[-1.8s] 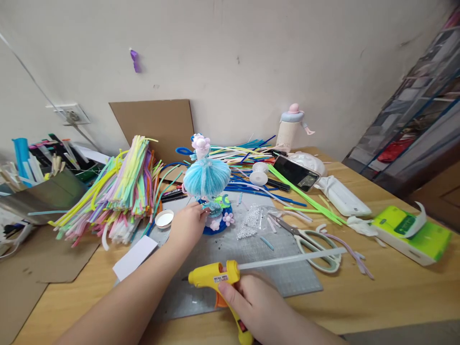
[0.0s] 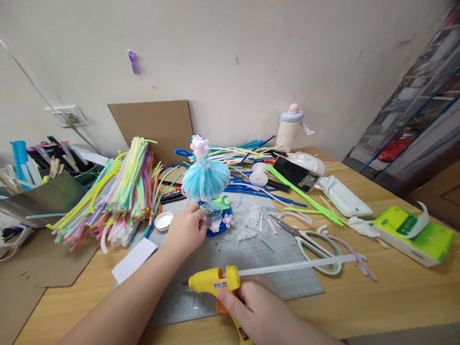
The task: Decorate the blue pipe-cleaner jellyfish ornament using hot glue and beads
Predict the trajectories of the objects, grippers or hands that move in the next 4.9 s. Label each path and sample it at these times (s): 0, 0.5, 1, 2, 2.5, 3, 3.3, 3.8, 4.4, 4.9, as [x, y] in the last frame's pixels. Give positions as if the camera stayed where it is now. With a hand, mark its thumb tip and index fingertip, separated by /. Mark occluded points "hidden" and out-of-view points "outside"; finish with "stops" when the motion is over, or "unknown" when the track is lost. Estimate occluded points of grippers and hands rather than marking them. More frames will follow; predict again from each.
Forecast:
left hand: [201, 220]/[210, 215] [200, 222]/[210, 215] [199, 222]/[210, 216] [200, 223]/[208, 220] [201, 224]/[207, 222] [201, 223]/[208, 214] [200, 223]/[208, 215] [198, 224]/[204, 215] [204, 264]/[211, 254] [197, 280]/[216, 266]
right hand: [222, 287]/[229, 317] [222, 288]/[228, 317] [221, 288]/[230, 319] [221, 290]/[228, 317] [221, 292]/[227, 315] [220, 292]/[226, 313] [220, 291]/[223, 311] [221, 289]/[226, 316] [220, 266]/[221, 274] [215, 265]/[216, 273]

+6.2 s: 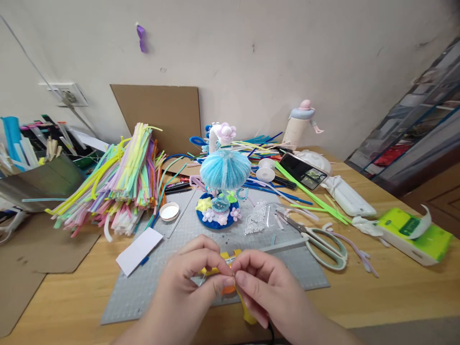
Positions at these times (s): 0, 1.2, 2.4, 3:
small white pearl bead: [234, 274] [228, 301] hidden [155, 287]
left hand: [234, 272]/[231, 282] [217, 309]/[222, 300] [207, 298]/[218, 303] [156, 286]/[155, 285]
right hand: [234, 270]/[232, 279] [230, 298]/[224, 302] [236, 293]/[223, 295] [233, 289]/[240, 290]

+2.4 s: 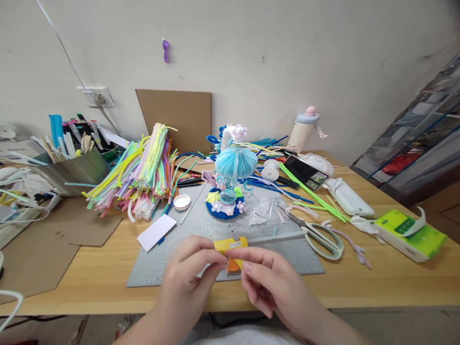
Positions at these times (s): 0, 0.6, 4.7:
yellow hot glue gun: [235, 246] [233, 250] [270, 251]
small white pearl bead: hidden [179, 249] [219, 228]
left hand: [219, 261]/[227, 264] [181, 246]/[178, 249] [217, 227]/[214, 230]
right hand: [242, 258]/[230, 262] [237, 265]/[244, 268] [259, 251]/[246, 256]

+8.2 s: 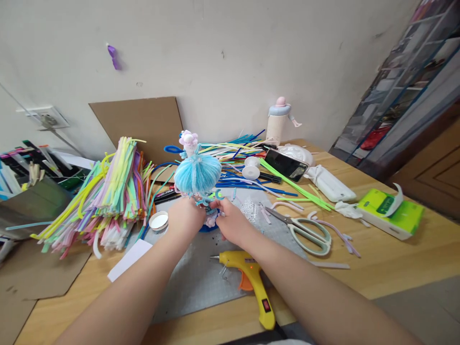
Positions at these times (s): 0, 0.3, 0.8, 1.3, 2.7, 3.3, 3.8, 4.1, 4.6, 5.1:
left hand: [200, 206]/[199, 207] [201, 205]/[201, 205] [202, 205]/[203, 204] [197, 207]/[196, 213] [193, 221]/[203, 211] [193, 221]/[203, 212] [194, 221]/[203, 212] [192, 219]/[201, 210] [193, 221]/[203, 212] [189, 219]/[196, 204]

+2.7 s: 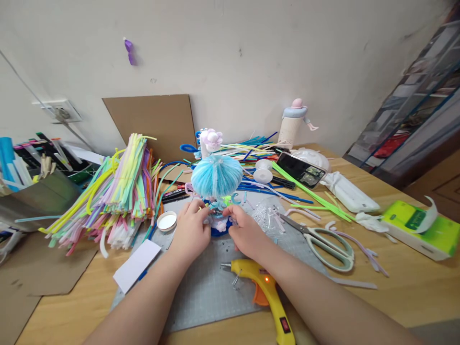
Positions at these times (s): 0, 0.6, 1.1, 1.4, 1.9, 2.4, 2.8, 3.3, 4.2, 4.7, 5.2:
left hand: [203, 224]/[213, 214] [203, 224]/[213, 214] [204, 223]/[214, 215] [203, 222]/[212, 213] [203, 223]/[213, 215] [199, 222]/[207, 206] [199, 223]/[209, 212] [203, 215]/[206, 210] [209, 210]/[207, 207] [209, 211]/[209, 212] [211, 213]/[208, 208]

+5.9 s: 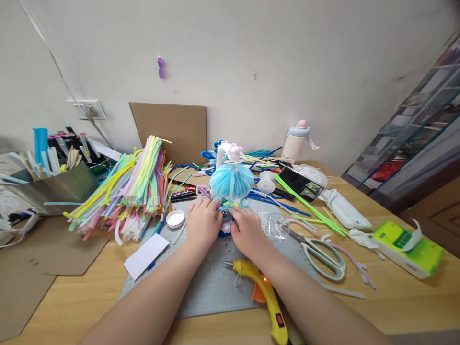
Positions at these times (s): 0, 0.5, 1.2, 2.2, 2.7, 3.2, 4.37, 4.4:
yellow hot glue gun: [259, 276] [259, 276] [259, 276] [259, 276] [261, 276] [264, 274] [163, 275] [156, 273]
left hand: [219, 211]/[220, 206] [220, 209]/[220, 205] [217, 212]/[217, 209] [214, 236]/[217, 236] unknown
right hand: [233, 222]/[226, 209] [236, 223]/[226, 210] [238, 227]/[232, 206] [243, 256]/[231, 236] [260, 298]/[274, 308] [265, 300]/[279, 318] outside/[161, 291] outside/[158, 293]

